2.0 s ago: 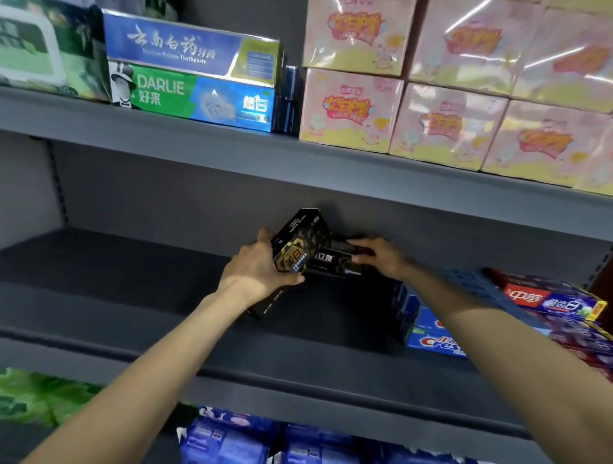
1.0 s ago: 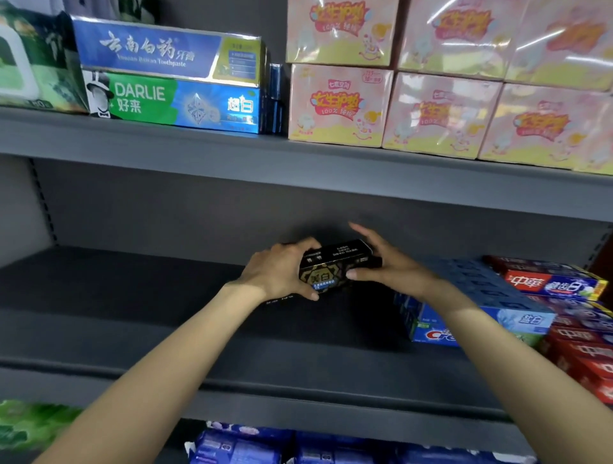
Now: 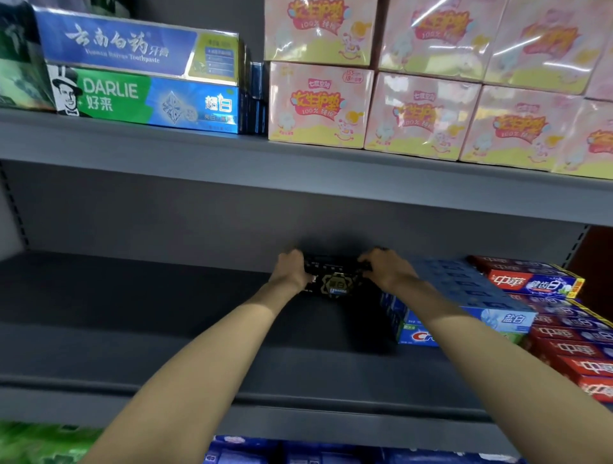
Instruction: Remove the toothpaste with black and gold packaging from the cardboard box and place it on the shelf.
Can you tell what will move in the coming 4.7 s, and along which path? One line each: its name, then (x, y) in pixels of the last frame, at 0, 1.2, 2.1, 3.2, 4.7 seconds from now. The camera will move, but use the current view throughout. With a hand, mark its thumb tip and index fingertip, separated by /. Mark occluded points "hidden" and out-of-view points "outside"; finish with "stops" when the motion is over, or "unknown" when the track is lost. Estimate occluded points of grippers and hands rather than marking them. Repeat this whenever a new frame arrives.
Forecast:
black toothpaste box: (332, 279) (340, 269) stops
left hand: (313, 276)/(302, 261) outside/(83, 463) unknown
right hand: (363, 273)/(358, 257) (106, 455)/(105, 461) unknown

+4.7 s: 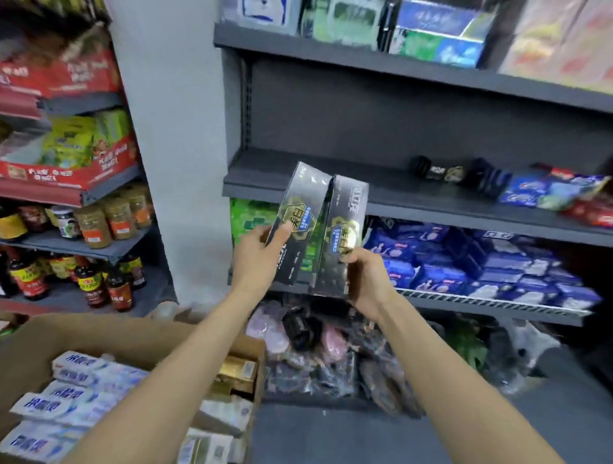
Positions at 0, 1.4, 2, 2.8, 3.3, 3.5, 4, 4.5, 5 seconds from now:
black toothpaste box: (299, 225) (440, 147) (454, 159) (455, 184) (459, 183) (468, 179) stops
black toothpaste box: (342, 236) (460, 170) (476, 165) stops
gold toothpaste box: (174, 440) (174, 440) (174, 440) (174, 440) (174, 440) (174, 440) (174, 440) (174, 440) (158, 443)
left hand: (289, 221)/(289, 234) (454, 146)/(434, 137) (462, 160)/(449, 145) (457, 183)/(459, 163) (458, 170)/(460, 158) (462, 165)/(463, 162) (402, 255)/(402, 260) (167, 406)/(166, 408) outside/(127, 428)
right hand: (334, 257)/(330, 257) (463, 176)/(454, 161) (486, 168)/(491, 145) (483, 181)/(480, 168) (487, 179)/(481, 166) (487, 176)/(479, 172) (422, 258)/(411, 260) (234, 394)/(229, 394) outside/(175, 419)

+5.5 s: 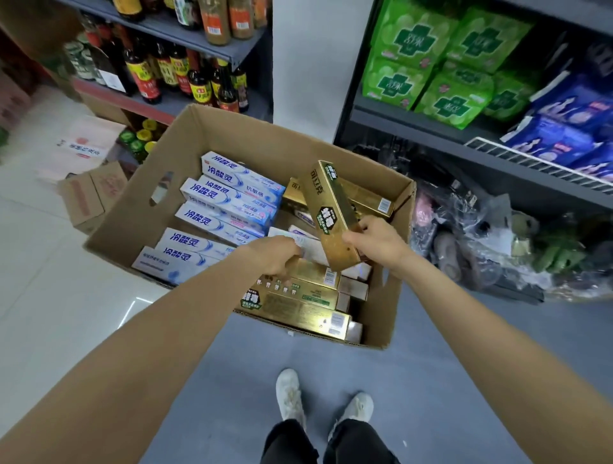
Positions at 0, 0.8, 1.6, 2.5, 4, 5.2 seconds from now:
gold toothpaste box: (332, 214) (504, 135) outside outside outside outside
gold toothpaste box: (305, 271) (427, 128) outside outside outside outside
left hand: (287, 283)/(300, 255) (414, 115)/(425, 138) outside outside outside outside
right hand: (340, 235)/(349, 240) (478, 176)/(480, 163) outside outside outside outside

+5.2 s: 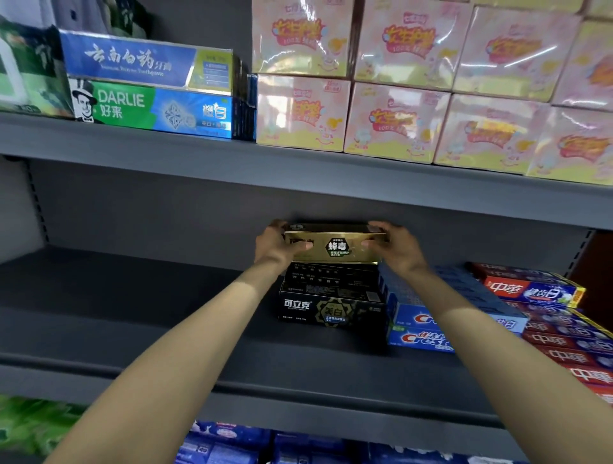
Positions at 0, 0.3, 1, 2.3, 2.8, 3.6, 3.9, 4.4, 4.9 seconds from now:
gold toothpaste box: (332, 247) (331, 257) (329, 261) hidden hidden hidden (350, 254) stops
gold toothpaste box: hidden hidden hidden hidden outside outside outside outside (309, 344)
gold toothpaste box: hidden hidden hidden hidden outside outside outside outside (238, 283)
left hand: (313, 243)/(290, 225) (301, 249)/(291, 238) (300, 252)/(298, 232) unknown
right hand: (362, 243)/(367, 224) (365, 257)/(364, 239) (345, 256)/(343, 243) unknown

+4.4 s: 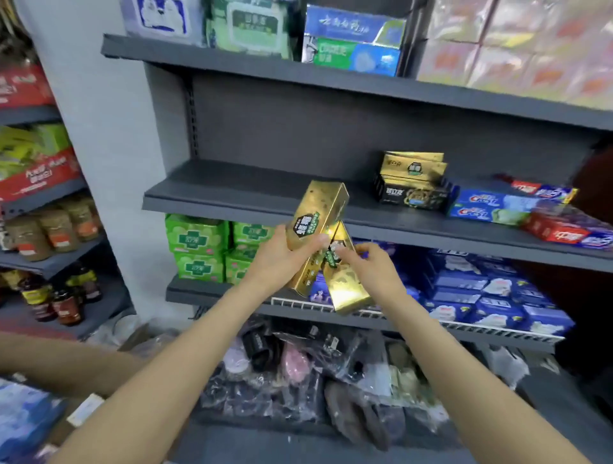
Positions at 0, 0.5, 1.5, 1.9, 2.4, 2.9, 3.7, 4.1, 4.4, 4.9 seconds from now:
gold toothpaste box: (342, 270) (439, 189) (421, 170) (426, 165) (432, 159) stops
gold toothpaste box: (312, 232) (405, 158) (405, 151) (428, 165) (424, 180) (419, 175) stops
left hand: (330, 234)/(300, 228) (409, 178)/(383, 151) (406, 162)/(394, 131) (425, 171)/(426, 139) (423, 183)/(425, 153) (391, 171)/(388, 163) (123, 353)/(114, 364) outside outside outside
right hand: (336, 243)/(347, 247) (433, 186)/(443, 180) (429, 170)/(424, 155) (450, 159)/(447, 144) (443, 179)/(443, 164) (423, 185)/(414, 178) (168, 381)/(159, 384) outside outside outside

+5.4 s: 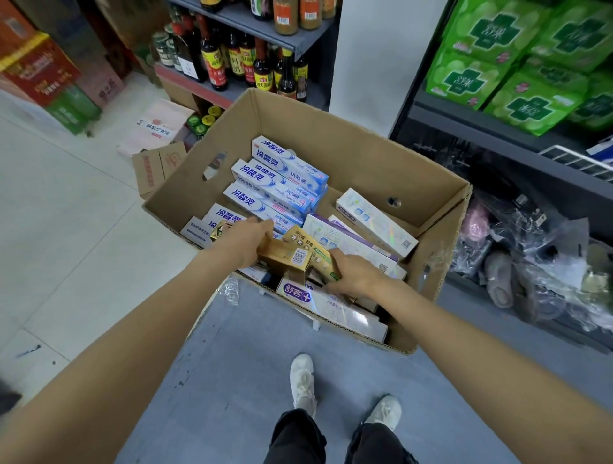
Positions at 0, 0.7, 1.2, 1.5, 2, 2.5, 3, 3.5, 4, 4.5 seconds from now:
gold toothpaste box: (268, 249) (496, 163) outside outside outside outside outside stops
gold toothpaste box: (314, 255) (576, 169) outside outside outside outside outside outside outside outside
left hand: (251, 253)/(271, 234) (521, 154)/(492, 150) outside outside outside outside outside outside outside outside
right hand: (322, 285)/(328, 256) (578, 177)/(557, 175) outside outside outside outside outside outside outside outside

